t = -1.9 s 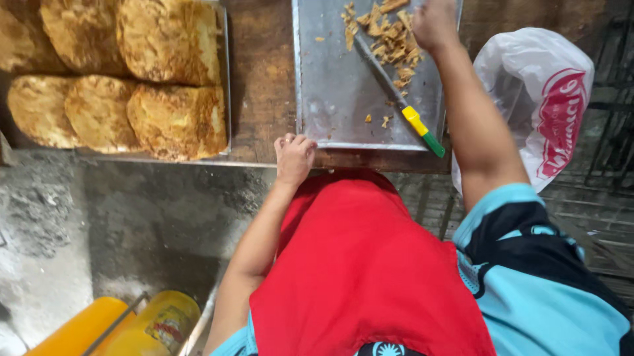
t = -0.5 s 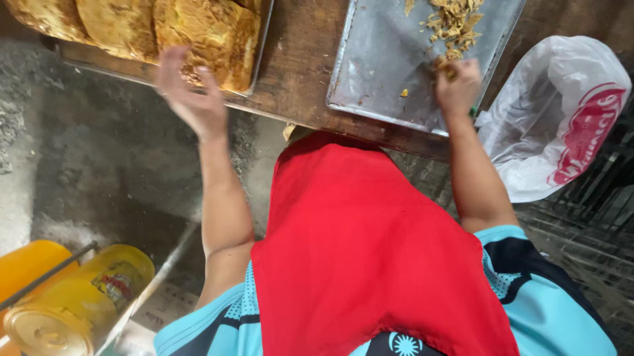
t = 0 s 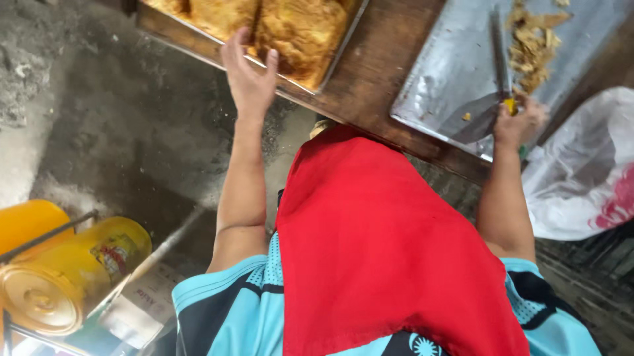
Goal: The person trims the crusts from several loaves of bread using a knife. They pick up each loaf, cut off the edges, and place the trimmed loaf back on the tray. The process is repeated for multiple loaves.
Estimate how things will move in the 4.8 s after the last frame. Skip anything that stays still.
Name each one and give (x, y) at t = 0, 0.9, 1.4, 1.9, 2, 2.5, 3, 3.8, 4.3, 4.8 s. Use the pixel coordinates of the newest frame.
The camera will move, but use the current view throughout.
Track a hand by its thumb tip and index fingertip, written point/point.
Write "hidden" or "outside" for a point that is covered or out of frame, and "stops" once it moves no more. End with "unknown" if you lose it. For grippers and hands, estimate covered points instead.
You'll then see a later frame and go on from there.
knife with yellow and green handle: (505, 84) (518, 88) (518, 88) (518, 88) (518, 88) (518, 88) (551, 82) (483, 84) (498, 92) (509, 108)
golden bread loaf: (301, 36) (301, 36) (325, 29) (429, 53) (473, 68) (466, 91) (474, 91) (471, 94) stops
left hand: (273, 54)/(243, 32) (304, 80)/(283, 54) (329, 81)/(289, 39) (417, 115)/(413, 56) (433, 120)/(434, 70) (420, 101)/(412, 78) (440, 82)/(440, 64) (442, 88)/(442, 71) stops
right hand: (502, 102)/(516, 93) (370, 81)/(366, 75) (378, 49)/(384, 31) (461, 78)/(449, 53) (488, 96)/(491, 65) (491, 129)/(497, 112) (528, 121)/(548, 109) (498, 132)/(515, 118) (499, 139)/(519, 124) (502, 148)/(523, 134)

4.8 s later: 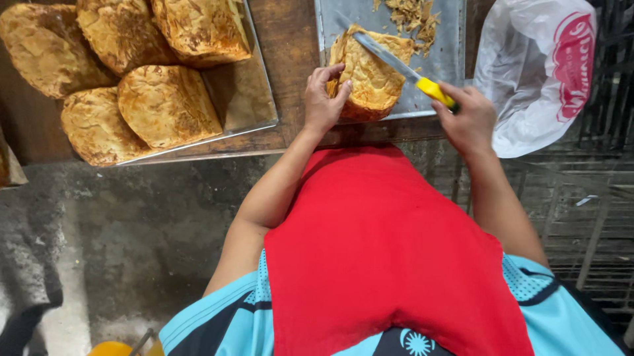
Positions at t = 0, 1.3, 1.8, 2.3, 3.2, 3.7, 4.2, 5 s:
knife with yellow and green handle: (400, 67) (430, 72) (390, 75) (394, 76) (413, 72) (411, 50) (420, 25) (418, 5)
golden bread loaf: (371, 74) (356, 77) (356, 77) (353, 72) (355, 74) (356, 73) (355, 75) (360, 71)
right hand: (426, 99)/(435, 78) (434, 112)/(444, 99) (412, 116)/(420, 99) (420, 115)/(428, 97) (431, 109)/(440, 93) (424, 92)/(428, 79) (418, 60)/(412, 60) (415, 9)/(401, 26)

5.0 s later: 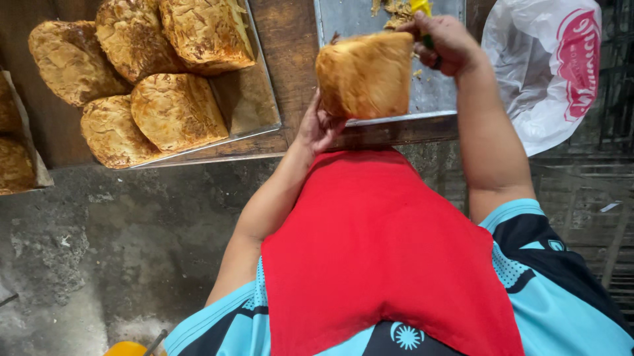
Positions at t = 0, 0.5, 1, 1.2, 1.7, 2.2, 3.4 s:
knife with yellow and green handle: (421, 10) (376, 51) (379, 60) (406, 73) (425, 81) (435, 83) (440, 32)
left hand: (317, 89)/(346, 97) (341, 73)/(324, 50) (347, 71)/(335, 48) (347, 72)/(337, 49) (346, 75)/(336, 52) (344, 76)/(335, 52) (355, 104)/(332, 47)
right hand: (419, 14)/(406, 31) (412, 79)/(421, 68) (415, 92)/(425, 81) (437, 104)/(448, 91) (449, 111)/(460, 100) (456, 112)/(466, 103) (419, 31)/(436, 25)

